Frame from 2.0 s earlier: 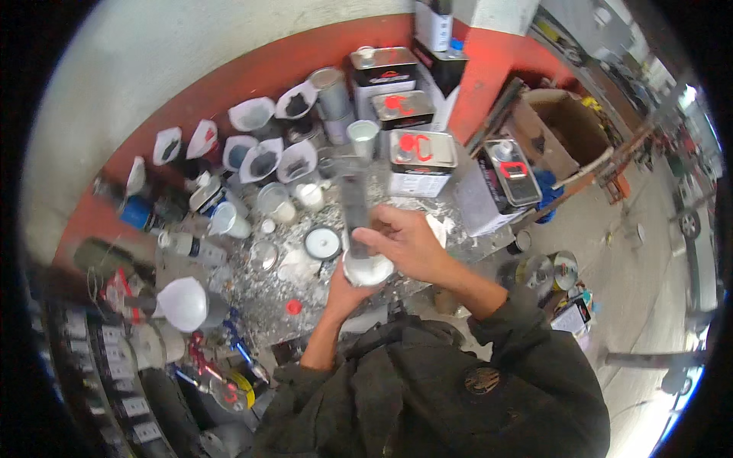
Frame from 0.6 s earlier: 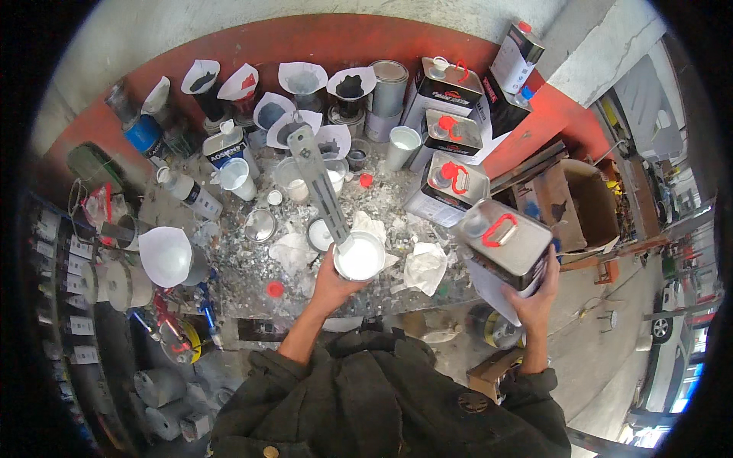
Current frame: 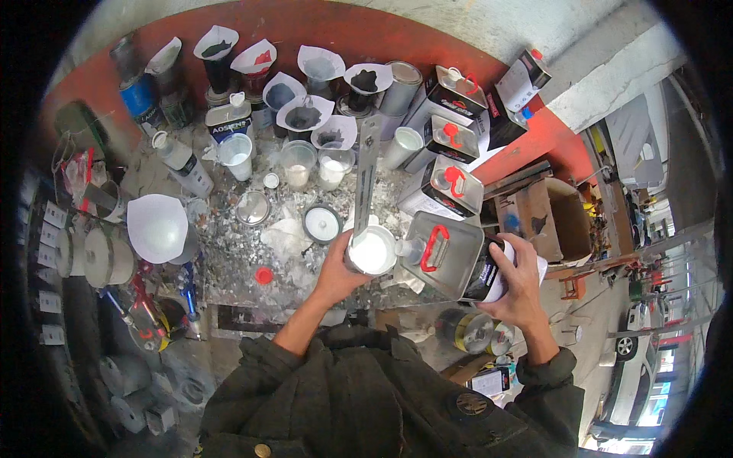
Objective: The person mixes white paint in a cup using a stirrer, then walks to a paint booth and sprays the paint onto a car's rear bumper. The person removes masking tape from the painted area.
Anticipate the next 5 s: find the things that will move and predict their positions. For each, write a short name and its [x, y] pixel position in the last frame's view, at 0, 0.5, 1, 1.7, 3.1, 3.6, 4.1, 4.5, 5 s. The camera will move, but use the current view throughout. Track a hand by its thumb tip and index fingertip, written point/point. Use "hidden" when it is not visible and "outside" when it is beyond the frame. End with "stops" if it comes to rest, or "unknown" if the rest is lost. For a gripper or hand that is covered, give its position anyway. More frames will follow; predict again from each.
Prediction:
white plastic mixing cup: [371, 252] [373, 250] [373, 249] [370, 251] [379, 270] [370, 261] [365, 244] [362, 239] [367, 246]
slotted metal stirrer: [366, 177] [369, 176] [368, 175] [350, 176] [399, 194] [432, 221] [457, 200] [443, 228] [431, 200]
open rectangular metal can with red handle: [464, 259] [458, 255] [459, 251] [483, 257] [468, 246] stops
left hand: [372, 275]/[355, 230] [374, 274]/[359, 228] [376, 273]/[359, 226] [380, 276]/[361, 231] [372, 296]/[375, 247] [366, 290]/[365, 237] [371, 270]/[353, 223] [369, 261]/[344, 219] [378, 269]/[354, 222]
right hand: [482, 298]/[488, 246] [488, 295]/[479, 243] [487, 293]/[478, 241] [491, 288]/[533, 237] [394, 237]/[392, 212] [410, 243]/[411, 234] [423, 221]/[414, 201] [412, 234]/[407, 211] [401, 219]/[397, 204]

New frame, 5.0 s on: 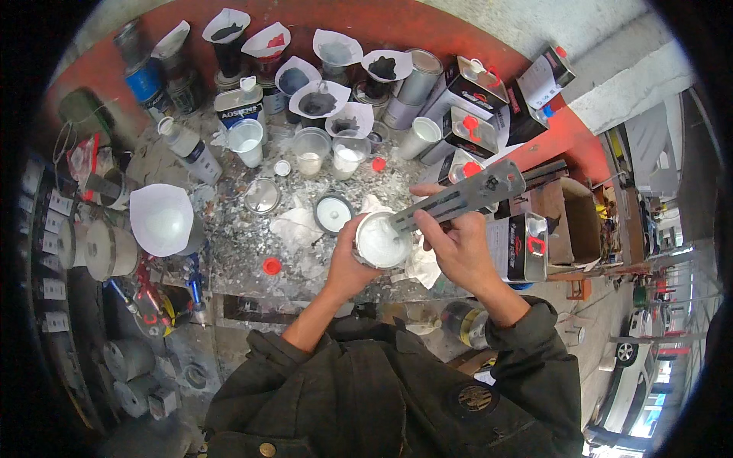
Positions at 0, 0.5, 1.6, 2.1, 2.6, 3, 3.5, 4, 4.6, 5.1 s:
white plastic mixing cup: [381, 242] [378, 241] [311, 246] [246, 249] [166, 258] [139, 244] [136, 247] [136, 245] [117, 235] [312, 216]
slotted metal stirrer: [452, 200] [476, 215] [368, 186] [254, 169] [145, 134] [174, 73] [193, 85] [218, 76] [175, 69] [344, 90]
left hand: [391, 266]/[368, 216] [381, 267]/[363, 216] [325, 270]/[293, 226] [267, 272]/[230, 233] [187, 282]/[150, 242] [161, 262]/[131, 236] [155, 261]/[129, 239] [149, 264]/[120, 240] [142, 256]/[121, 230] [322, 255]/[288, 194]
right hand: [420, 218]/[416, 203] [444, 225]/[427, 204] [333, 217]/[319, 188] [233, 203]/[222, 168] [127, 173]/[126, 130] [172, 47]/[187, 10] [171, 110]/[171, 95] [198, 90]/[199, 80] [176, 39]/[192, 6] [339, 149]/[340, 100]

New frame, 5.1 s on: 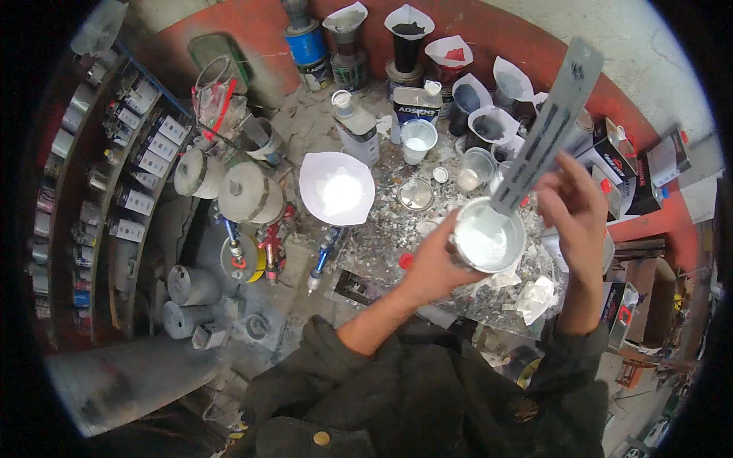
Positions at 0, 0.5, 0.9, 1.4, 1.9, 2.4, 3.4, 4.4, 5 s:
white plastic mixing cup: [487, 237] [518, 248] [512, 246] [515, 250] [525, 260] [531, 266] [533, 268] [502, 264] [518, 277]
slotted metal stirrer: [541, 140] [555, 173] [549, 175] [560, 189] [579, 210] [587, 220] [588, 218] [551, 200] [575, 236]
open rectangular metal can with red handle: [615, 309] [615, 309] [613, 314] [627, 310] [613, 288] [615, 293] [611, 296] [607, 316] [617, 321]
left hand: [487, 272]/[468, 210] [528, 280]/[515, 235] [519, 272]/[505, 225] [516, 275]/[506, 228] [517, 283]/[516, 237] [522, 290]/[523, 243] [522, 291]/[523, 244] [508, 294]/[501, 246] [513, 306]/[521, 259]
right hand: [541, 195]/[545, 152] [582, 358]/[599, 369] [595, 329]/[616, 347] [597, 349]/[643, 325] [595, 340]/[630, 294] [598, 342]/[628, 296] [604, 345]/[629, 296] [602, 326]/[622, 348] [589, 292]/[601, 272]

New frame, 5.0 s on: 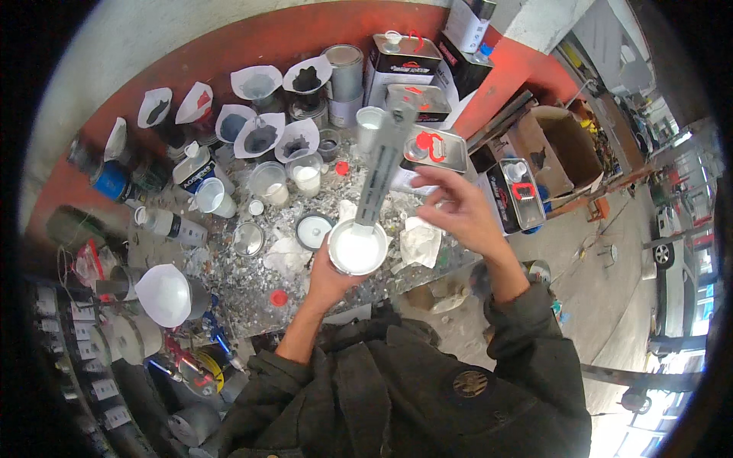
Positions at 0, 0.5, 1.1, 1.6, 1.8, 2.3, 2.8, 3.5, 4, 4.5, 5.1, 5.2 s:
white plastic mixing cup: [356, 247] [354, 254] [336, 238] [322, 247] [298, 259] [206, 318] [153, 329] [149, 340] [153, 334] [151, 334] [138, 331] [138, 329]
slotted metal stirrer: [384, 167] [396, 185] [404, 169] [328, 187] [289, 204] [128, 232] [125, 237] [132, 202] [150, 183] [149, 183] [100, 206] [90, 227]
left hand: [371, 274]/[348, 229] [362, 282]/[342, 231] [354, 258]/[319, 222] [336, 273]/[302, 229] [313, 286]/[278, 241] [227, 332]/[187, 313] [173, 337]/[142, 328] [168, 344]/[141, 341] [169, 342]/[141, 335] [166, 347]/[133, 332] [160, 338]/[138, 327] [165, 339]/[142, 322]
right hand: [424, 212]/[426, 182] [366, 226]/[361, 214] [366, 190]/[365, 178] [312, 234]/[293, 224] [275, 248]/[256, 238] [140, 280]/[125, 254] [118, 217]/[114, 201] [130, 235]/[118, 223] [147, 198]/[136, 180] [147, 194]/[137, 175] [98, 227]/[87, 207] [91, 247]/[82, 230]

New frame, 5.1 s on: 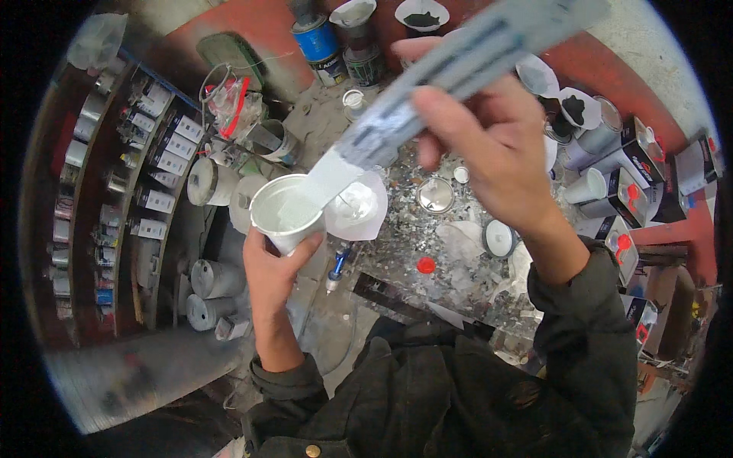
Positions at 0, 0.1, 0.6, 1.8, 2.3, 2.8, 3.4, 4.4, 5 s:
white plastic mixing cup: [289, 212] [295, 216] [494, 291] [453, 283] [306, 225] [302, 216] [295, 209] [309, 192] [279, 226]
slotted metal stirrer: [441, 80] [400, 89] [542, 188] [539, 234] [504, 119] [527, 108] [549, 116] [567, 133] [500, 184]
left hand: [317, 239]/[288, 207] [330, 248]/[302, 208] [500, 318]/[493, 246] [440, 293]/[430, 227] [322, 243]/[295, 199] [303, 242]/[280, 194] [294, 235]/[276, 185] [287, 202]/[318, 163] [292, 228]/[268, 196]
right hand: [423, 100]/[400, 57] [388, 111]/[366, 74] [552, 244]/[553, 214] [524, 225]/[522, 185] [476, 88]/[463, 94] [475, 90]/[464, 95] [474, 95]/[463, 101] [477, 108]/[466, 118] [497, 153]/[488, 163]

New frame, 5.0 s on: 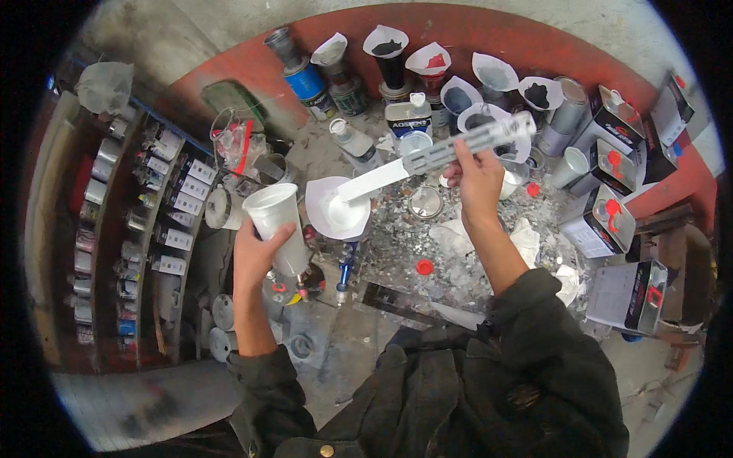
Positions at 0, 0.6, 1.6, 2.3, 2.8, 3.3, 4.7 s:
white plastic mixing cup: [277, 226] [531, 277] [597, 273] stops
slotted metal stirrer: [439, 157] [617, 289] [639, 285] [636, 278] stops
crumpled white rag: [566, 284] [566, 284] [566, 284] [566, 284] [548, 306] [552, 306] [491, 306]
left hand: [291, 232]/[270, 211] [516, 301]/[518, 258] [581, 289]/[588, 258] [576, 291]/[582, 254] [528, 290]/[521, 255] [536, 339]/[549, 259] [467, 303]/[479, 255]
right hand: [455, 143]/[451, 155] [639, 289]/[631, 293] [628, 285]/[618, 289] [594, 309]/[598, 307] [536, 317]/[550, 307] [537, 310]/[527, 302] [493, 315]/[493, 310]

